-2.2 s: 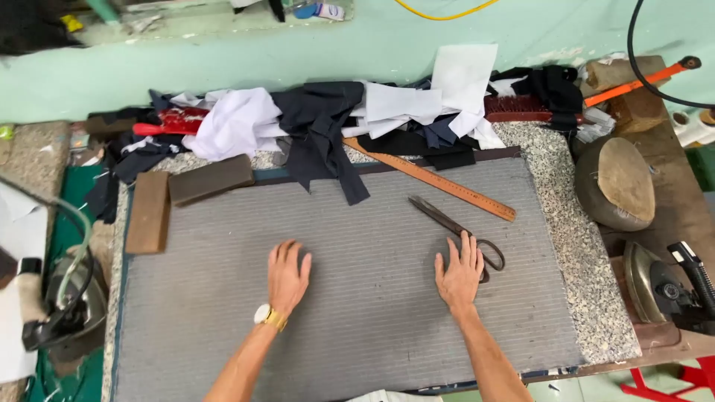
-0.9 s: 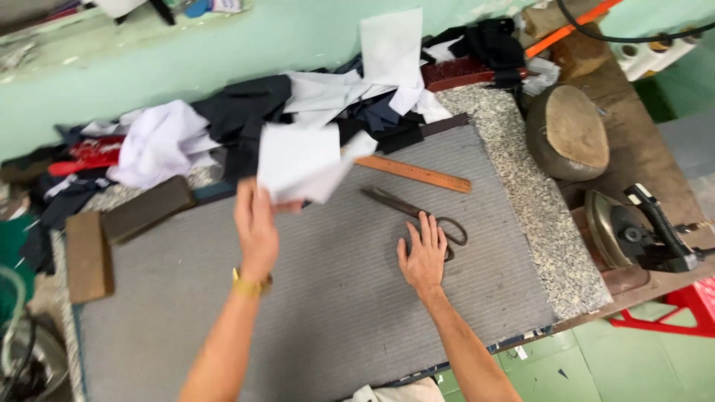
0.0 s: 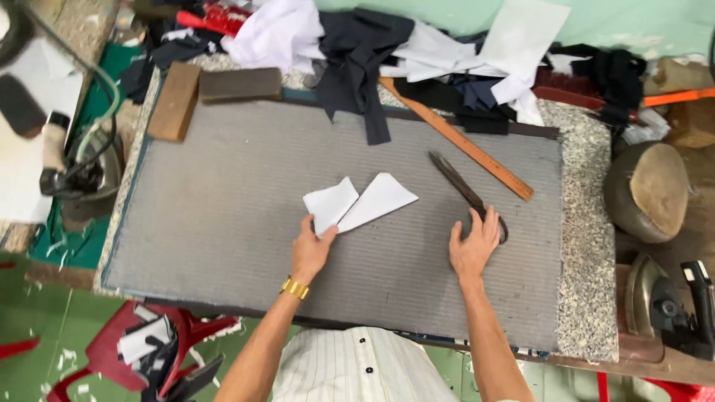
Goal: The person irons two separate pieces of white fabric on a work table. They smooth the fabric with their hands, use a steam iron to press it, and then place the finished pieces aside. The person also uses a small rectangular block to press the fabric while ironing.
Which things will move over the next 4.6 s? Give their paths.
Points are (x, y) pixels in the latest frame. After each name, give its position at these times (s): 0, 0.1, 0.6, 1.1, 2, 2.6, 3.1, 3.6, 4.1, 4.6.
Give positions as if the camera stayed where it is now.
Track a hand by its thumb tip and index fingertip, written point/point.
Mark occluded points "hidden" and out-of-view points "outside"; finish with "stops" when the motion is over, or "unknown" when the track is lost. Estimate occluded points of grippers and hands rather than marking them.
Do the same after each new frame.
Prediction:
angular white fabric scrap: (357, 204) (361, 203) (390, 196) (386, 86) (342, 50) (342, 50) (342, 50) (342, 50) (342, 50) hidden
long white fabric strip: (430, 56) (430, 56) (430, 56) (430, 56) (430, 56) (452, 41) (385, 212) (385, 209) (394, 214) (393, 222)
left hand: (336, 228)/(312, 217) (339, 228)/(337, 216) (381, 218)/(382, 202) (364, 81)/(372, 69) (398, 73)/(394, 76) (441, 55)/(445, 49) (350, 249)/(356, 242) (390, 239)/(377, 238) (315, 228)/(318, 237) (392, 235)/(369, 239)
right hand: (459, 224)/(472, 209) (469, 230)/(484, 217) (473, 235)/(486, 223) (474, 233)/(488, 221) (475, 231)/(488, 221) (472, 233)/(487, 223) (474, 234)/(487, 223) (398, 229)/(410, 229) (422, 247)/(425, 250) (442, 250)/(447, 248)

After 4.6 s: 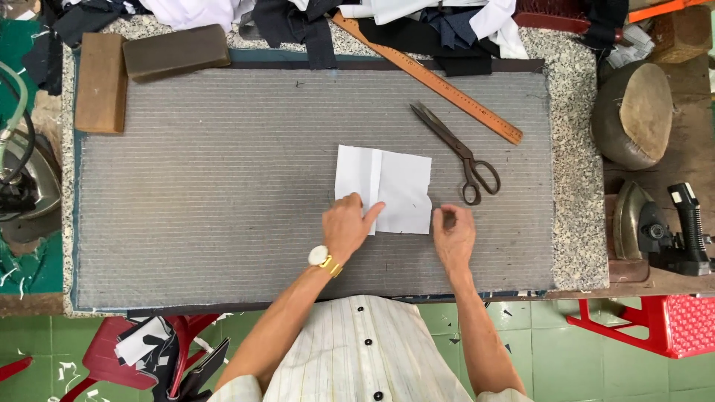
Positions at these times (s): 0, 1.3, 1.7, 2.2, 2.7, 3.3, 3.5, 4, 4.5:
long white fabric strip: (383, 191) (359, 191) (367, 199) (343, 212) (342, 212) (337, 211) (343, 220) stops
large tailor's scissors: (461, 151) (461, 151) (461, 151) (465, 142) (462, 128) (468, 126) stops
left hand: (385, 206)/(360, 212) (356, 216)/(347, 222) (281, 223)/(286, 229) (228, 244)/(227, 251) (227, 214)/(205, 212) (262, 211)/(243, 194) (271, 215)/(255, 196) (285, 228)/(270, 204) (285, 229)/(270, 205)
right hand: (438, 211)/(443, 208) (416, 216)/(425, 220) (443, 223)/(450, 217) (447, 186)/(469, 165) (436, 175)/(455, 166) (413, 205)/(426, 187) (401, 224)/(420, 201) (438, 198)/(464, 176) (433, 194)/(459, 174)

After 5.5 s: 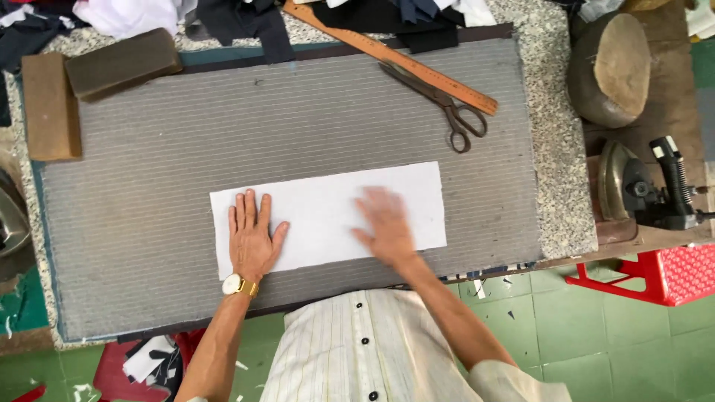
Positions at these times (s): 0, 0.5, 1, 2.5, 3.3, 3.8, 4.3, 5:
steam iron with black handle: (641, 185) (641, 185) (642, 185) (365, 224) (441, 207) (441, 204) (419, 213) (212, 251)
left hand: (287, 224)/(267, 196) (287, 225)/(265, 198) (261, 290)/(234, 281) (265, 230)/(243, 206) (394, 266)/(385, 253) (456, 252)/(434, 247) (166, 257)/(153, 251) (144, 273)/(146, 266)
right hand: (352, 231)/(356, 199) (611, 200)/(650, 177) (650, 169)/(673, 157) (344, 209)/(366, 200) (432, 170)/(446, 181) (429, 171)/(444, 182) (411, 178)/(422, 198) (155, 243)/(184, 237)

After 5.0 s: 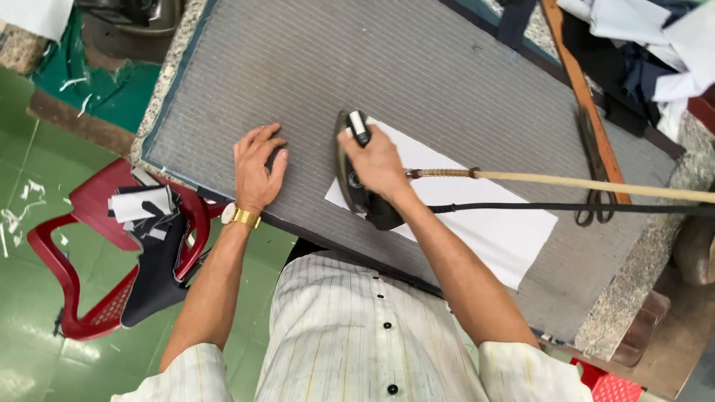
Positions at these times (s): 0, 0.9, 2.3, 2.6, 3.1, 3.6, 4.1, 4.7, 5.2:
steam iron with black handle: (362, 173) (558, 275) (395, 216) (476, 238) (565, 274) (432, 218) (447, 201) (562, 267) (455, 221)
left hand: (286, 151)/(285, 144) (382, 187)/(377, 155) (331, 158)/(321, 146) (359, 172)/(352, 160) (337, 169)/(328, 159) (331, 169)/(323, 158) (332, 172)/(325, 158) (335, 173)/(329, 161) (321, 170)/(323, 162)
right hand: (337, 136)/(351, 145) (579, 246)/(581, 259) (365, 212)/(375, 212) (473, 213)/(477, 217) (581, 245)/(577, 271) (399, 209)/(404, 215) (428, 171)/(436, 176) (584, 239)/(576, 254) (439, 192)/(446, 203)

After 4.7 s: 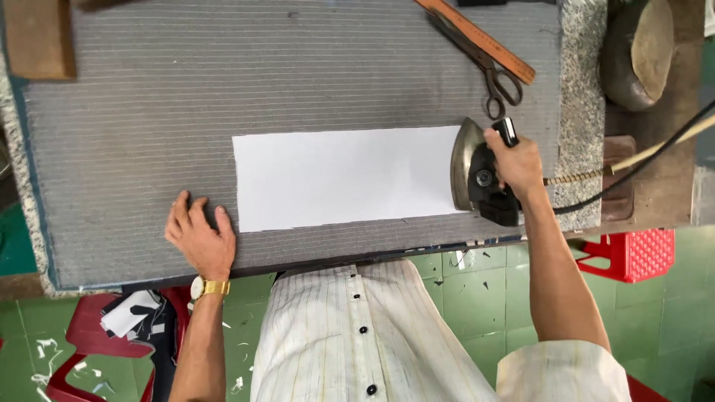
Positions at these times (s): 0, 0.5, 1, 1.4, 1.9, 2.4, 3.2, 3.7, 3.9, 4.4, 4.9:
long white fabric strip: (352, 176) (352, 176) (352, 176) (352, 176) (352, 176) (352, 176) (383, 175) (410, 174) (401, 176) (397, 174) (393, 174)
steam iron with black handle: (484, 173) (341, 193) (282, 217) (392, 211) (520, 228) (662, 204) (639, 178) stops
left hand: (219, 208)/(206, 201) (202, 214)/(198, 206) (185, 230)/(176, 226) (254, 219)/(228, 211) (251, 209)/(223, 211) (247, 209)/(229, 212) (364, 181)/(359, 184) (411, 188)/(396, 181) (367, 175)/(342, 172) (348, 171)/(346, 182) (363, 178)/(344, 178)
right hand: (487, 137)/(491, 153) (301, 178)/(322, 182) (231, 246)/(253, 248) (356, 216)/(370, 220) (516, 207)/(518, 218) (674, 167)/(673, 199) (647, 175)/(686, 165) (638, 202)/(693, 178) (637, 206)/(691, 179) (635, 205)/(690, 179) (629, 207)/(688, 180)

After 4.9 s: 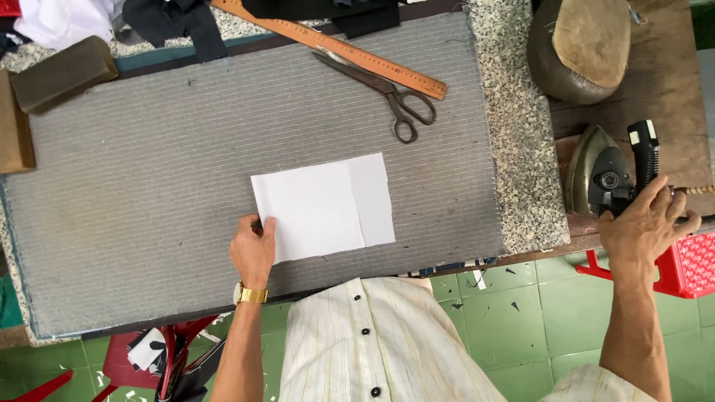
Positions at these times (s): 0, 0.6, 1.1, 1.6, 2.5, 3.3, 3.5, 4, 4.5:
long white fabric strip: (324, 208) (357, 201) (361, 202) (378, 201) (321, 203) (194, 304) (136, 349) outside (85, 378)
left hand: (271, 220)/(258, 221) (392, 208)/(373, 192) (337, 203)/(331, 212) (376, 200)/(359, 206) (317, 211)/(306, 203) (192, 318)/(187, 311) (130, 361)/(130, 359) outside (105, 391)/(116, 397)
right hand: (604, 216)/(668, 177) (603, 213)/(667, 175) (604, 211)/(667, 175) (605, 208)/(665, 176) (603, 209)/(668, 177) (355, 190)/(359, 170) (299, 206)/(297, 193) (242, 215)/(235, 204) (261, 213)/(259, 199)

